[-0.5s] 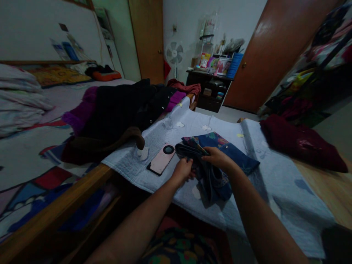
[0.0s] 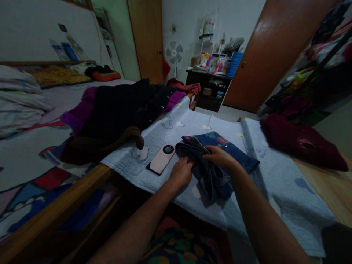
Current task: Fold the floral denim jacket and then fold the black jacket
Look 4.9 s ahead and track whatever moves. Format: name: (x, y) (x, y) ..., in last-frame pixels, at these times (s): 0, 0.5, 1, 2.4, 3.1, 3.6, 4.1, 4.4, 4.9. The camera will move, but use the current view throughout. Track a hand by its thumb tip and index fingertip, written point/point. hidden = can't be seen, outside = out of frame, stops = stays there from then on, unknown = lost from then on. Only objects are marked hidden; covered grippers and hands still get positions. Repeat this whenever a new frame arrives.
left hand: (191, 171)/(194, 167) (192, 159)/(193, 159) (198, 177)/(199, 179) (197, 166)/(197, 164) (194, 159)/(198, 163) (196, 162)/(192, 156) unknown
right hand: (205, 157)/(201, 155) (206, 157)/(202, 154) (204, 158)/(200, 155) (201, 162)/(195, 156) (203, 164)/(195, 160) (228, 143)/(232, 146) (229, 145)/(229, 149) (234, 145)/(231, 145) (241, 162)/(240, 159)

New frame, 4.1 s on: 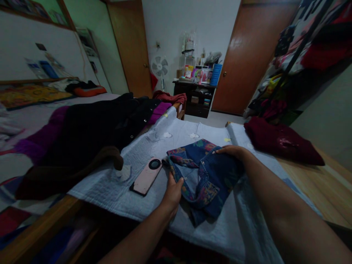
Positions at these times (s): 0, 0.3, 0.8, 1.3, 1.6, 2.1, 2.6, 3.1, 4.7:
floral denim jacket: (205, 174) (206, 173) (201, 170) (196, 173) (193, 171) (191, 172) (193, 172) stops
right hand: (216, 152)/(217, 157) (220, 152)/(218, 152) (227, 171)/(227, 167) (214, 209)/(213, 207) (211, 172)/(210, 164) (210, 167)/(211, 161) (215, 161)/(217, 162) (213, 162)/(212, 162) unknown

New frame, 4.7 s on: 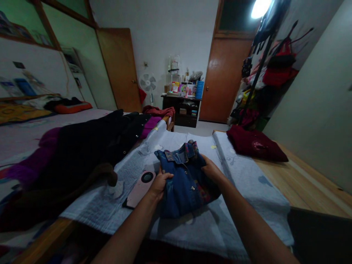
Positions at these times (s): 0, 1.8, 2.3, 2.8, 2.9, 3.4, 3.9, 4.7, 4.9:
floral denim jacket: (186, 180) (261, 138) (254, 140) (255, 142) stops

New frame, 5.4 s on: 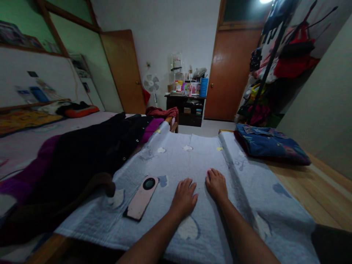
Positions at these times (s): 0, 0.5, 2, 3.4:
black jacket with brown collar: (85, 155) (85, 155) (94, 147) (129, 145)
left hand: (197, 195)/(197, 185) (192, 196)/(195, 188) (105, 149)/(102, 146) (158, 158)/(155, 151)

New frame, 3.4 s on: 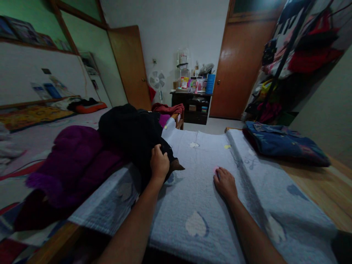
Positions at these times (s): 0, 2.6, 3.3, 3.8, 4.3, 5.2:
black jacket with brown collar: (137, 139) (162, 139) (173, 145) (180, 159) (186, 169) (192, 165)
left hand: (165, 154)/(163, 146) (161, 142)/(160, 140) (191, 164)/(191, 169) (202, 211)/(208, 197) (175, 159)/(166, 147) (194, 159)/(195, 150)

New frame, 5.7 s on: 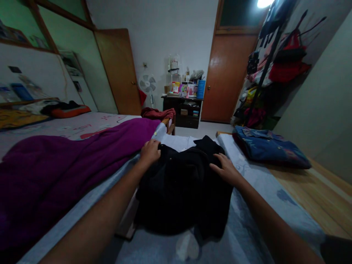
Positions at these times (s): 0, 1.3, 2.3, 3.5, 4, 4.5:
black jacket with brown collar: (184, 187) (212, 194) (205, 195) (198, 190) (197, 190) (198, 171)
left hand: (161, 152)/(164, 145) (213, 229)/(218, 231) (183, 163)/(188, 162) (171, 150)/(166, 155) (178, 164)/(177, 158) (158, 137)/(157, 131)
right hand: (212, 165)/(214, 155) (207, 178)/(207, 160) (226, 163)/(225, 164) (222, 150)/(218, 148) (227, 157)/(227, 155) (248, 145)/(246, 145)

